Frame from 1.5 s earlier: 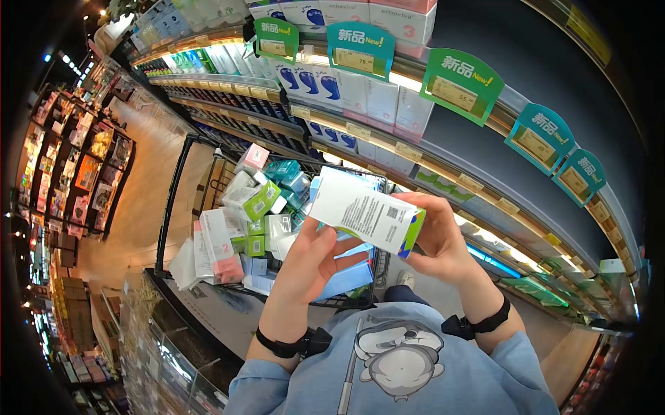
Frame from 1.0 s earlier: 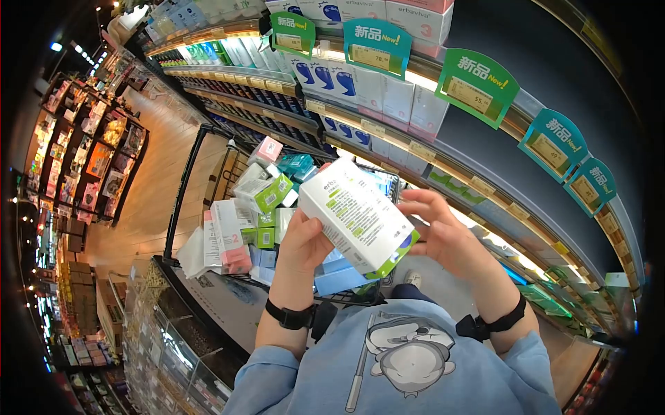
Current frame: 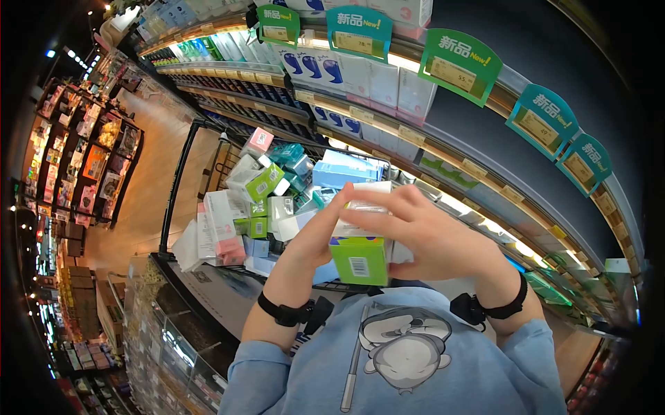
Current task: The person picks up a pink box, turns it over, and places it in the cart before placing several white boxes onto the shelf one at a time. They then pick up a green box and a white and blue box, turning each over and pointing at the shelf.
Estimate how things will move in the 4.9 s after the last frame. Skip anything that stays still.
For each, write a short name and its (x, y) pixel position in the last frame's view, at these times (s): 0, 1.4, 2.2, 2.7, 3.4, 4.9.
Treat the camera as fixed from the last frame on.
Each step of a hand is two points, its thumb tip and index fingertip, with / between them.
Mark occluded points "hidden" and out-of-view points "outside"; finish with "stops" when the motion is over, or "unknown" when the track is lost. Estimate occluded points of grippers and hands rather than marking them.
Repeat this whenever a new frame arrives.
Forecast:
white and green erbaviva box: (363, 237) (415, 198) (442, 215) (498, 231) (507, 229) (406, 168)
left hand: (342, 182)/(379, 192) (412, 250)/(386, 175) (406, 194)/(422, 196) (465, 209)/(472, 205) (481, 224)/(481, 209) (390, 202)/(368, 125)
right hand: (394, 266)/(357, 203) (396, 224)/(447, 180) (427, 247)/(483, 231) (480, 260)/(539, 244) (501, 273)/(541, 228) (430, 200)/(435, 163)

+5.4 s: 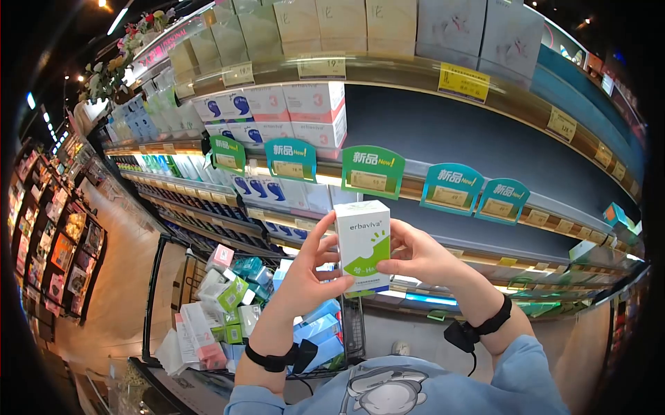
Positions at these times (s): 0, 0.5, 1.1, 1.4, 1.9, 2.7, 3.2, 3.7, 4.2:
white and green erbaviva box: (364, 247) (374, 222) (358, 242) (351, 247) (354, 252) (360, 269) (391, 266) (390, 264) (373, 233)
left hand: (353, 281)/(332, 215) (353, 271)/(332, 197) (337, 263)/(332, 218) (301, 251)/(336, 233) (322, 260)/(356, 244) (282, 247)/(331, 236) (364, 310)/(363, 243) (362, 306)/(361, 239) (373, 281)/(340, 227)
right hand: (377, 269)/(372, 225) (390, 238)/(382, 201) (382, 223)/(368, 222) (393, 224)/(390, 182) (390, 231)/(382, 203) (397, 290)/(389, 220) (417, 232)/(400, 194) (417, 229)/(398, 195) (391, 260)/(392, 200)

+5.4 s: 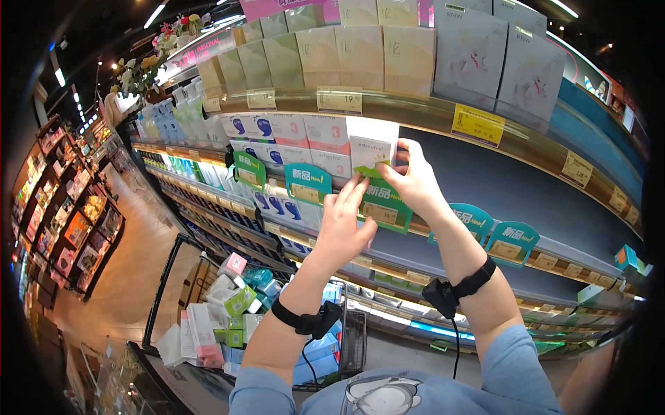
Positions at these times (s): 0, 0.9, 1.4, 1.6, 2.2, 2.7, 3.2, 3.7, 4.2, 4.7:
white and green erbaviva box: (235, 299) (235, 299) (235, 299) (232, 304) (274, 297) (293, 295) (307, 285) (323, 289) (330, 288) (372, 267)
left hand: (370, 220)/(365, 181) (231, 330)/(229, 326) (240, 359)/(236, 351) (230, 351)/(227, 342) (242, 306)/(234, 275) (251, 292)/(275, 260) (274, 293)/(289, 257) (294, 279)/(316, 271) (301, 274)/(324, 269) (356, 295)/(346, 244)
right hand: (378, 168)/(397, 143) (315, 308)/(310, 302) (234, 316)/(220, 293) (237, 318)/(222, 295) (268, 317)/(281, 282) (296, 336)/(281, 303) (323, 330)/(318, 287) (342, 308)/(343, 283) (351, 304)/(353, 283) (388, 293)/(393, 243)

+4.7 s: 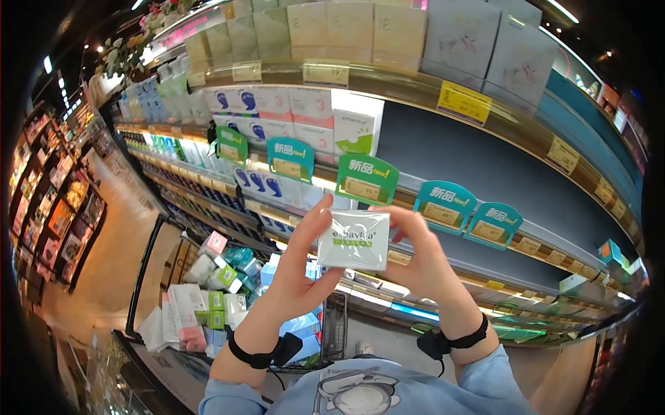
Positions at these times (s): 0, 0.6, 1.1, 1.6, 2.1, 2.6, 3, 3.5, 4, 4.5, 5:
white and green erbaviva box: (354, 240) (400, 135) (396, 137) stops
white and green erbaviva box: (203, 306) (203, 306) (203, 306) (203, 306) (203, 306) (203, 306) (205, 306) (202, 302) (246, 278) (277, 275) (337, 270)
white and pink box marked 2: (188, 317) (188, 317) (188, 317) (188, 317) (188, 317) (188, 317) (188, 311) (174, 312) (199, 314) stops
left hand: (339, 268)/(329, 213) (364, 198)/(355, 153) (363, 186)/(353, 149) (311, 285)/(308, 259) (230, 351)/(223, 341) (213, 350)/(205, 340) (201, 332)/(175, 315) (187, 329)/(165, 316) (218, 336)/(189, 319) (260, 303)/(246, 276) (333, 303)/(309, 256)
right hand: (371, 267)/(376, 215) (407, 156)/(422, 131) (401, 156)/(415, 131) (360, 260)/(348, 242) (238, 392)/outside (202, 322)/(206, 316) (205, 321)/(192, 296) (205, 319)/(187, 294) (252, 302)/(244, 261) (282, 309)/(272, 263) (355, 290)/(349, 245)

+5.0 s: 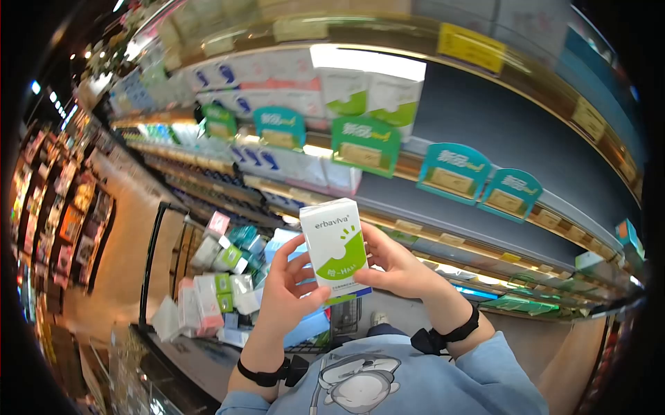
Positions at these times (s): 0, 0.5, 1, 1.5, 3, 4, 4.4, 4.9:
white and green erbaviva box: (336, 249) (422, 238) (375, 220) (358, 226) (439, 113) stops
left hand: (329, 289)/(303, 236) (430, 303)/(396, 216) (328, 241)/(365, 207) (313, 241)/(357, 218) (390, 214)/(400, 175) (244, 304)/(240, 293) (236, 313)/(231, 302) (245, 316)/(236, 296)
right hand: (353, 274)/(347, 221) (452, 257)/(402, 205) (411, 246)/(411, 198) (383, 258)/(396, 206) (443, 127)/(458, 102) outside/(327, 398) outside/(286, 398) (288, 294)/(285, 289)

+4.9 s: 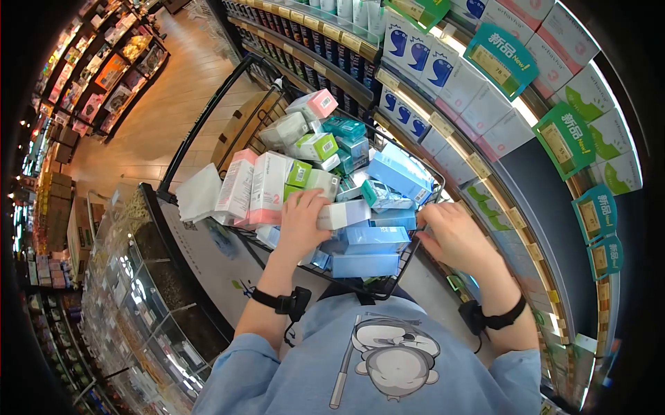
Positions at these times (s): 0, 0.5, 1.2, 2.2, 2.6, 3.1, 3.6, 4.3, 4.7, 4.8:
tall white and blue box: (342, 215) (342, 217) (385, 201) (418, 195) (425, 200) (505, 242) (559, 320) (555, 344) (558, 349) (559, 350)
left hand: (324, 229)/(327, 201) (327, 193)/(321, 161) (364, 192)/(359, 165) (408, 209)/(398, 178) (416, 219)/(405, 183) (478, 303)/(491, 223) (531, 364)/(556, 313) (535, 378)/(554, 337) (537, 382)/(557, 342) (538, 382)/(558, 343)
right hand: (424, 234)/(425, 228) (364, 257)/(366, 210) (398, 240)/(395, 206) (426, 247)/(431, 204) (433, 255)/(436, 207) (490, 298)/(510, 247) (546, 361)/(561, 324) (548, 374)/(555, 344) (549, 377)/(558, 349) (549, 378)/(558, 350)

